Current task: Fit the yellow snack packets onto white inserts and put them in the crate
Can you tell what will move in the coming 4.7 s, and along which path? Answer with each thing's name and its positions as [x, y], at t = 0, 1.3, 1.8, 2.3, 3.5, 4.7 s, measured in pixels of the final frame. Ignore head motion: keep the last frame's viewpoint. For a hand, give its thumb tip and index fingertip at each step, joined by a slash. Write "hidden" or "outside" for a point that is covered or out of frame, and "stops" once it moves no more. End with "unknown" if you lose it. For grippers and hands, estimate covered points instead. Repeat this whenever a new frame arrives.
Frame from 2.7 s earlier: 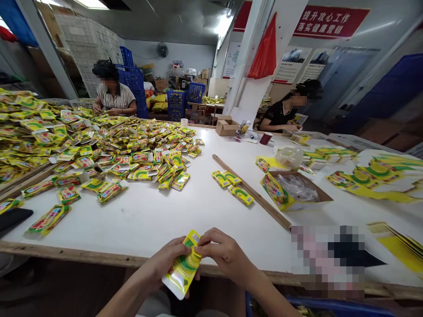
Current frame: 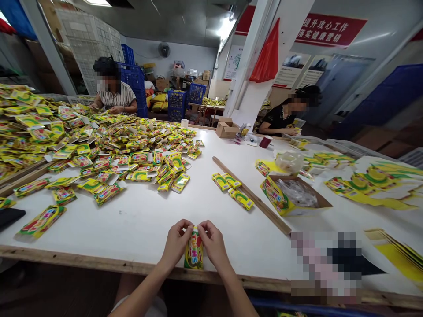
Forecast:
yellow snack packet: [194, 249] [210, 263] hidden hidden hidden hidden
yellow snack packet: [108, 193] [108, 193] [108, 193] [108, 193] [149, 228] [150, 230]
left hand: [196, 225]/[195, 230] [197, 265]/[199, 246] [129, 188]/[127, 182] unknown
right hand: [197, 225]/[199, 232] [216, 269]/[217, 259] unknown

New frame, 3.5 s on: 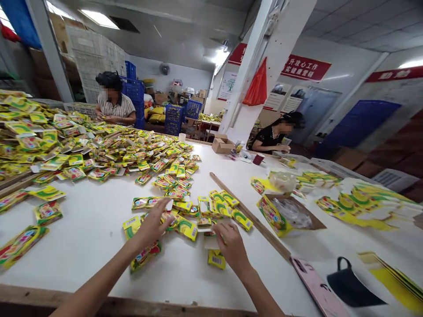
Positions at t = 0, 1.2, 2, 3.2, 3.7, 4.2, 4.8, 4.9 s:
yellow snack packet: hidden [190, 256] [191, 284] [191, 284] [213, 291] hidden hidden hidden
yellow snack packet: hidden [155, 228] [155, 228] [155, 228] [155, 228] [150, 220] [191, 285] [190, 283]
yellow snack packet: [216, 258] hidden [223, 265] stops
yellow snack packet: [132, 228] [137, 237] stops
left hand: [172, 216]/[172, 198] [180, 253]/[183, 239] [191, 272]/[191, 260] [193, 260]/[193, 262] [182, 265]/[186, 253] [153, 218]/[154, 222] [189, 273]/[188, 256] [188, 271]/[188, 258]
right hand: [219, 232]/[210, 232] [205, 245]/[199, 247] [200, 264]/[199, 252] [196, 259]/[194, 262] [223, 281]/[217, 277] [231, 304]/[226, 301] [199, 275]/[205, 256] [199, 274]/[200, 261]

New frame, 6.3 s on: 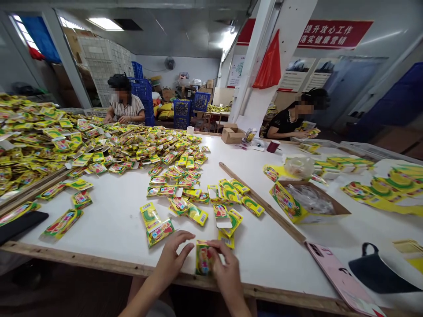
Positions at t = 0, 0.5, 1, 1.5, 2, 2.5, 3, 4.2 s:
yellow snack packet: [161, 232] [170, 228] [183, 237] [186, 234] [194, 249] [197, 257] [196, 259] hidden
left hand: [189, 240]/[193, 233] [174, 235]/[174, 219] [176, 220]/[191, 224] [180, 231]/[192, 228] [192, 235]/[185, 222] [195, 242]/[197, 241] stops

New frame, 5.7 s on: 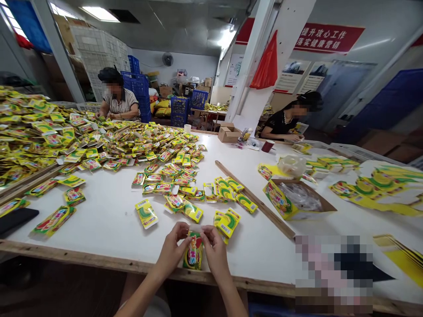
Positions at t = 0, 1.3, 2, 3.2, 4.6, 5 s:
yellow snack packet: [228, 223] [228, 223] [232, 220] [192, 252] [200, 253] hidden
left hand: [192, 235]/[192, 228] [192, 237]/[194, 237] [193, 241]/[194, 237] [194, 238]/[195, 235] [188, 238]/[190, 231] [192, 239]/[193, 236]
right hand: [201, 231]/[200, 230] [197, 235]/[196, 236] [229, 223]/[239, 219] [199, 233]/[195, 236] [210, 241]/[206, 242] [243, 247]/[246, 242]

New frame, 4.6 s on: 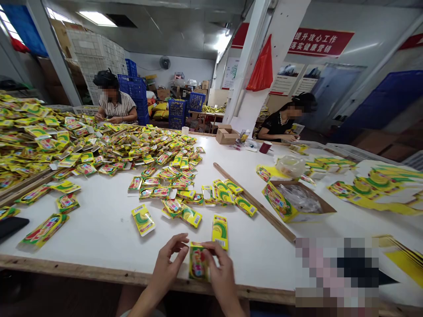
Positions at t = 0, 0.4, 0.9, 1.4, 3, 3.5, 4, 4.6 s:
yellow snack packet: [220, 232] [220, 232] [213, 239] [189, 257] hidden hidden hidden hidden
yellow snack packet: [143, 220] [143, 220] [143, 220] [143, 220] [144, 215] [161, 238] [184, 254] [180, 257]
left hand: [187, 244]/[189, 236] [191, 245]/[192, 242] [188, 242]/[185, 229] [188, 245]/[190, 239] [159, 227]/[159, 217] [160, 232]/[163, 234] [182, 246]/[181, 238] [181, 243]/[182, 235]
right hand: [209, 247]/[206, 248] [243, 253]/[247, 247] [212, 242]/[212, 236] [196, 244]/[195, 238] unknown

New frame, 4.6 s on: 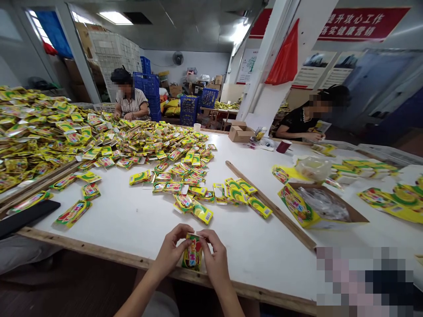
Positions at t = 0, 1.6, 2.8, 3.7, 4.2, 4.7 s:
yellow snack packet: [184, 202] [186, 203] [193, 253] [213, 260] hidden hidden
yellow snack packet: hidden hidden [184, 204] [184, 204] [179, 205] [187, 249]
left hand: [193, 239]/[193, 232] [185, 200]/[179, 192] [192, 236]/[194, 237] [189, 234]/[193, 229] [180, 204]/[183, 205] [187, 232]/[181, 222]
right hand: [200, 238]/[197, 233] [265, 266]/[265, 264] [198, 239]/[196, 237] [222, 251]/[218, 251] unknown

